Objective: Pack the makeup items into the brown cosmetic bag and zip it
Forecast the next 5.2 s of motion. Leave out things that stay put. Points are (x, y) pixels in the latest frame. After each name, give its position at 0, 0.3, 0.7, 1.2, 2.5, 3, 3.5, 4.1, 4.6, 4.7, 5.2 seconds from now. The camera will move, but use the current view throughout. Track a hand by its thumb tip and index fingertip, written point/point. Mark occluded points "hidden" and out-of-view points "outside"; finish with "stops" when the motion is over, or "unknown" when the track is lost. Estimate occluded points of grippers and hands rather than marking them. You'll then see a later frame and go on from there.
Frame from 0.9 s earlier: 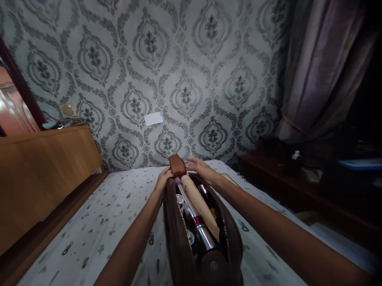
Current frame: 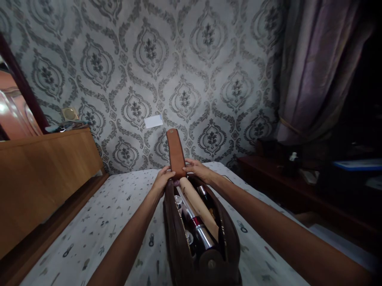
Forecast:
brown cosmetic bag: (200, 230) (199, 232) (199, 231) (199, 230) (199, 235) (201, 240) (203, 240) (201, 238) (203, 237) (202, 238) (200, 234)
left hand: (177, 173)/(176, 167) (177, 172)/(174, 166) (177, 172)/(175, 167) (177, 172)/(175, 166) (181, 184)/(183, 176) (183, 199)/(186, 187) (186, 203)/(187, 190) (198, 244)/(190, 204) (202, 255)/(188, 206) (185, 237)/(177, 199) (168, 192)/(169, 181)
right hand: (182, 169)/(179, 161) (182, 170)/(179, 162) (181, 171)/(179, 163) (181, 171)/(178, 163) (189, 180)/(183, 177) (197, 192)/(189, 183) (203, 198)/(194, 185) (204, 200)/(195, 186) (204, 199)/(196, 186) (205, 197)/(196, 186) (200, 191)/(191, 180)

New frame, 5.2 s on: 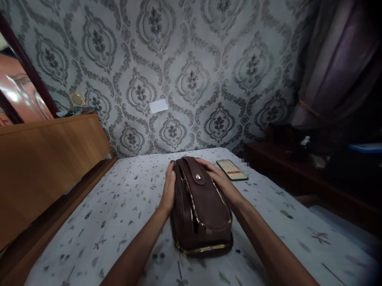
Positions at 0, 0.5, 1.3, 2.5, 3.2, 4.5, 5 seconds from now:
left hand: (172, 171)/(173, 162) (175, 182)/(174, 169) (208, 226)/(187, 185) (178, 179)/(175, 166) (172, 178)/(172, 166) (171, 183)/(170, 170) (174, 186)/(175, 172)
right hand: (202, 170)/(194, 160) (204, 173)/(197, 162) (211, 175)/(203, 163) (201, 165)/(194, 157) (211, 163)/(199, 158) (210, 168)/(201, 160) (209, 167)/(200, 160)

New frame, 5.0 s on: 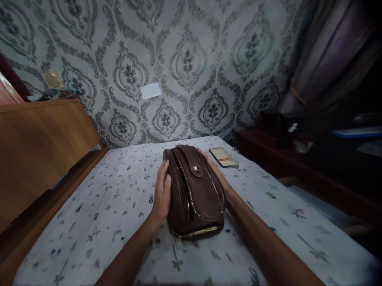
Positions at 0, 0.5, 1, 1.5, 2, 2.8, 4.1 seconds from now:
left hand: (169, 175)/(169, 161) (172, 182)/(176, 167) (188, 199)/(188, 199) (193, 195)/(191, 206) (193, 204)/(188, 211) (185, 189)/(174, 167) (170, 145)/(173, 146)
right hand: (204, 155)/(195, 147) (207, 153)/(194, 148) (216, 169)/(208, 161) (208, 217)/(211, 194) (210, 214)/(211, 191) (211, 175)/(208, 158) (196, 152)/(190, 145)

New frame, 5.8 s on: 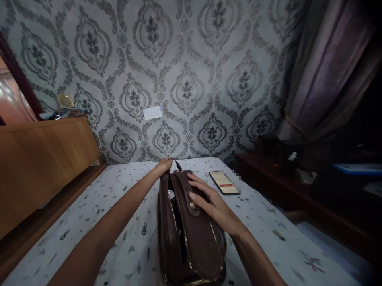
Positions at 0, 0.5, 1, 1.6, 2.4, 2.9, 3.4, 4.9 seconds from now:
left hand: (177, 163)/(175, 162) (178, 169)/(179, 170) (180, 167)/(180, 170) (181, 165)/(179, 168) (168, 167)/(165, 171) (166, 165)/(165, 170) (167, 167)/(165, 172) (186, 166)/(180, 168)
right hand: (189, 192)/(183, 183) (191, 184)/(186, 175) (190, 183)/(185, 173) (191, 183)/(186, 172) (179, 190)/(176, 178) (178, 191)/(176, 180) (179, 190)/(176, 180) (196, 188)/(188, 181)

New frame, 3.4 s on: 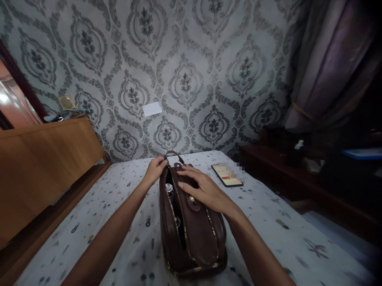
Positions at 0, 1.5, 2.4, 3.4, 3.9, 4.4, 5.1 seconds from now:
left hand: (168, 162)/(166, 167) (186, 160)/(181, 163) (187, 163)/(184, 163) (187, 163)/(185, 164) (170, 166)/(170, 168) (167, 163)/(170, 164) (166, 164)/(168, 165)
right hand: (179, 184)/(177, 174) (196, 180)/(188, 174) (196, 185)/(189, 179) (196, 184)/(189, 179) (183, 191)/(181, 178) (184, 190)/(180, 178) (171, 198)/(166, 185)

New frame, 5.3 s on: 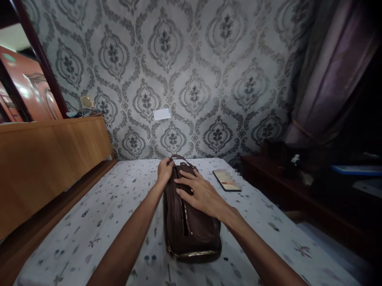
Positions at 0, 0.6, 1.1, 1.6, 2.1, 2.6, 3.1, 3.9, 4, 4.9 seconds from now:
left hand: (173, 162)/(174, 165) (174, 161)/(173, 166) (176, 164)/(176, 168) (195, 167)/(195, 167) (196, 163)/(189, 168) (186, 166)/(185, 160) (178, 163)/(180, 168) (177, 165)/(176, 171) (177, 166)/(176, 172) (197, 167)/(193, 168)
right hand: (178, 190)/(173, 181) (178, 190)/(174, 181) (178, 191)/(174, 181) (199, 188)/(194, 181) (197, 189)/(192, 181) (192, 187)/(190, 177) (179, 196)/(176, 186) (178, 198)/(175, 188) (178, 198)/(175, 189) (193, 196)/(188, 186)

